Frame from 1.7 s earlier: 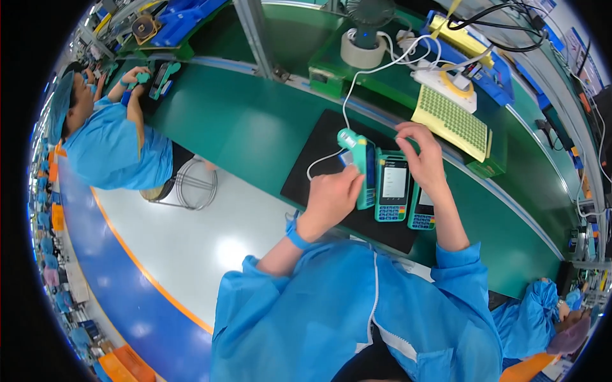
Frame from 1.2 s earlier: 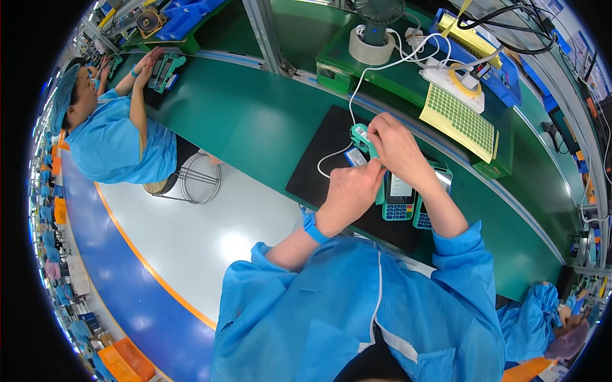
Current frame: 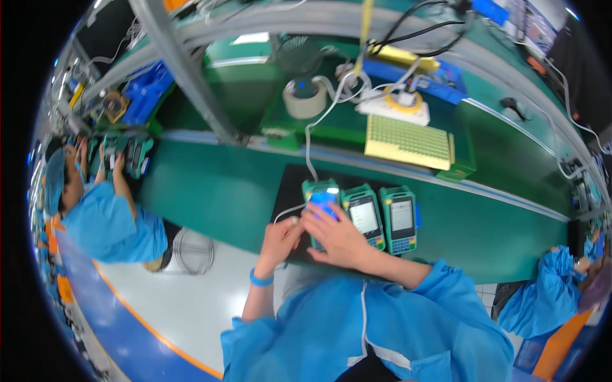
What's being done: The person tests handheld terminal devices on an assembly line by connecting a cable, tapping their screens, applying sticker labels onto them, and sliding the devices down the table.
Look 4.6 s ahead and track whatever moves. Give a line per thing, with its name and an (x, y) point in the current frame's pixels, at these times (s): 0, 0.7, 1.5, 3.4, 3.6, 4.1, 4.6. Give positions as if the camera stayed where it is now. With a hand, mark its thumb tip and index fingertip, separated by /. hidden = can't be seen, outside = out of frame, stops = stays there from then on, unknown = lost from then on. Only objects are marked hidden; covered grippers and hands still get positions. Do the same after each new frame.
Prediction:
white charging cable: (309, 158) (281, 149) (330, 163) (366, 154) (340, 149) (273, 167) (241, 151)
green handheld payment terminal: (323, 210) (328, 210) (526, 232) (526, 232) (526, 232) hidden hidden
black mat: (339, 218) (338, 225) (452, 236) (518, 245) stops
black mat: hidden hidden hidden hidden hidden (236, 209) (223, 207)
left hand: (302, 226)/(302, 233) (265, 199)/(270, 200) (384, 211)/(389, 217) (394, 227)/(396, 220) (378, 198)/(380, 190) (176, 170)/(182, 170) (174, 165)/(174, 168)
right hand: (311, 250)/(304, 221) (309, 263)/(304, 244) (388, 237)/(401, 213) (343, 207)/(339, 198) (344, 201)/(339, 195) (352, 200)/(347, 198) (345, 197)/(340, 192)

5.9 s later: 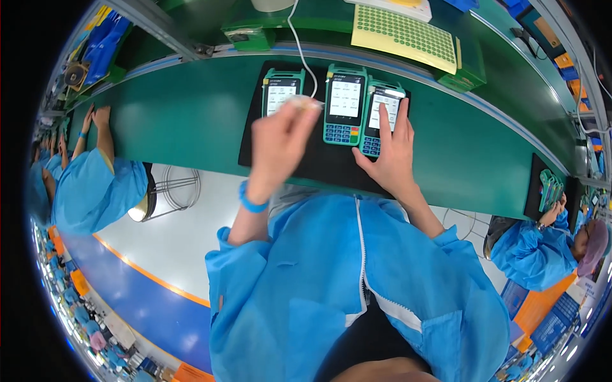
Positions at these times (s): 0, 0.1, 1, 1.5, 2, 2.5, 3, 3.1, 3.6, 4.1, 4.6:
white charging cable: (301, 55) (301, 70) (305, 85) (306, 90) (307, 86) (305, 79) (304, 79) (305, 81) (303, 79) (309, 88) (309, 87)
left hand: (305, 110)/(306, 104) (339, 124)/(336, 122) (298, 114)/(300, 109) (300, 116)/(300, 111) (294, 118)/(295, 111) (289, 117)/(292, 110) (289, 120)/(291, 114) (289, 120)/(292, 115) (292, 122)/(294, 116) (307, 118)/(305, 112) (311, 115)/(308, 111)
right hand: (358, 149)/(382, 105) (358, 150)/(384, 106) (361, 152)/(384, 110) (361, 152)/(385, 111) (359, 154)/(389, 111) (357, 155)/(390, 111) (356, 156)/(390, 111) (357, 157)/(390, 111) (357, 157)/(389, 111) (365, 154)/(394, 109) (367, 149)/(396, 107)

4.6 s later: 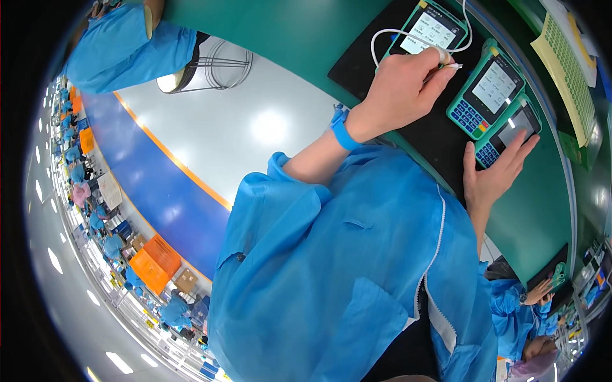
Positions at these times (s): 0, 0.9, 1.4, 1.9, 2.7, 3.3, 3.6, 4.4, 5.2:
white charging cable: (467, 45) (417, 36) (441, 44) (449, 51) (470, 49) (473, 40) (471, 37) (469, 30) (467, 28)
left hand: (451, 74)/(447, 66) (439, 64)/(435, 56) (435, 62)/(436, 54) (459, 96)/(457, 93) (484, 121)/(473, 121) (488, 120)/(471, 122) (488, 120)/(473, 123) (484, 123)/(471, 121) (513, 141)/(500, 132)
right hand: (468, 141)/(523, 128) (465, 138)/(522, 129) (464, 138)/(521, 129) (463, 138)/(519, 130) (460, 140)/(517, 129) (462, 140)/(519, 128) (461, 139)/(517, 127) (551, 70)/(558, 69) (551, 69)/(557, 69)

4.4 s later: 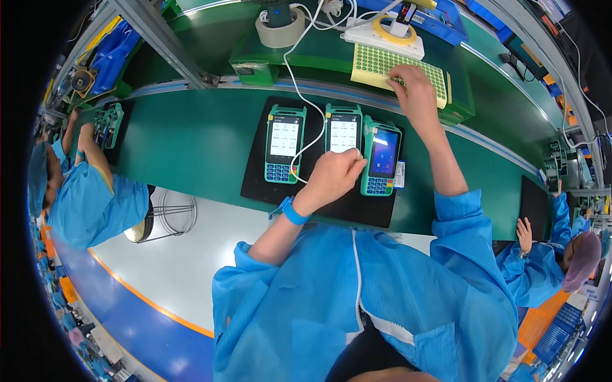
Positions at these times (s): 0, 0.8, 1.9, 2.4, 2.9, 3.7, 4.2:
white charging cable: (318, 108) (311, 109) (309, 109) (312, 105) (311, 113) (311, 101) (304, 96)
green handheld payment terminal: (342, 140) (342, 140) (342, 140) (342, 140) (342, 140) (349, 152) (343, 156)
left hand: (365, 164)/(356, 170) (390, 159)/(377, 161) (398, 160)/(385, 158) (364, 163)/(354, 166) (299, 157)/(304, 158) (330, 160)/(323, 164) (324, 162)/(317, 168)
right hand: (391, 81)/(394, 75) (390, 81)/(393, 76) (390, 123)/(390, 117) (372, 174)/(389, 134) (363, 177)/(371, 137) (335, 194)/(348, 154) (337, 196)/(335, 161)

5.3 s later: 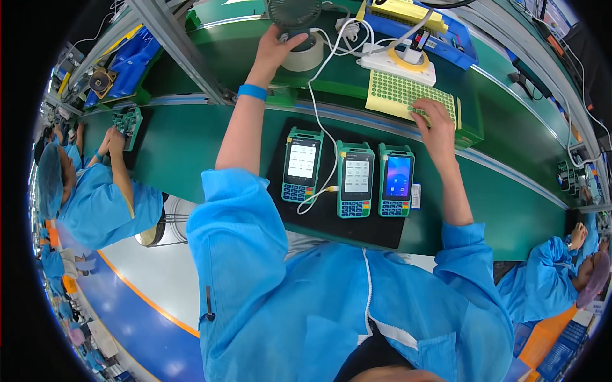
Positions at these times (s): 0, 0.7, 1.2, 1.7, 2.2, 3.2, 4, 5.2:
white charging cable: (319, 122) (319, 122) (319, 122) (325, 128) (327, 130) (315, 123) (265, 139) (267, 145)
green handheld payment terminal: (356, 180) (356, 180) (356, 180) (356, 179) (364, 178) (358, 176) (359, 173) (370, 178)
green handheld payment terminal: (301, 165) (301, 165) (301, 165) (301, 165) (301, 165) (301, 165) (301, 165) (314, 169)
small dark desk fan: (294, 15) (286, 22) (277, 40) stops
left hand: (305, 35)/(290, 24) (298, 46)/(288, 30) (317, 150)/(316, 138) (336, 189)/(332, 185) (361, 188)/(354, 186) (340, 190)/(335, 190) (269, 167)/(271, 165) (305, 181)/(305, 188)
right hand: (414, 114)/(417, 105) (414, 113)/(417, 105) (415, 112)/(417, 104) (412, 109)/(414, 104) (363, 149)/(364, 144) (344, 207)/(338, 171) (353, 201)/(343, 168) (315, 204)/(324, 168)

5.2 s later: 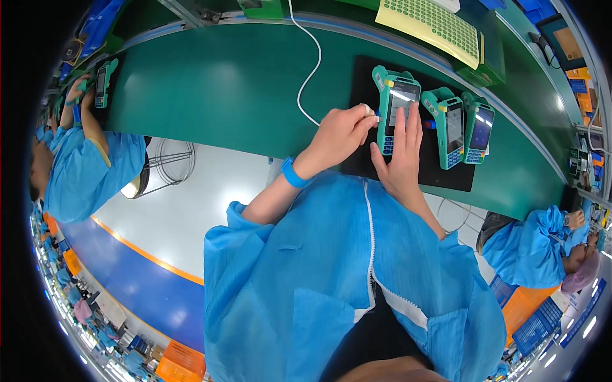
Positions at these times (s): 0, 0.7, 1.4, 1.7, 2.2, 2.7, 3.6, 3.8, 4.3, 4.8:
white charging cable: (316, 67) (323, 51) (325, 47) (349, 49) (346, 47) (349, 43) (348, 35) (350, 35) (348, 36) (342, 32)
black mat: (421, 134) (421, 134) (421, 134) (421, 134) (421, 134) (421, 134) (432, 155) (433, 154) (499, 134) (515, 137)
green handheld payment terminal: (397, 110) (394, 111) (398, 116) (409, 117) (410, 119) (402, 112) (422, 113) (456, 121) hidden hidden
left hand: (374, 119)/(369, 126) (374, 122)/(361, 132) (379, 129)/(367, 134) (407, 129)/(392, 129) (410, 133)/(395, 131) (382, 125)/(374, 129) (315, 93)/(308, 97) (317, 93)/(310, 96) (317, 96)/(310, 99) (320, 97)/(311, 98)
right hand: (375, 145)/(401, 108) (400, 116)/(409, 99) (435, 42)/(438, 36) (410, 83)/(410, 78) (408, 88)/(417, 65) (386, 139)/(404, 99) (373, 115)/(372, 102) (411, 114)/(413, 102) (485, 142)/(490, 125) (473, 118)/(471, 108)

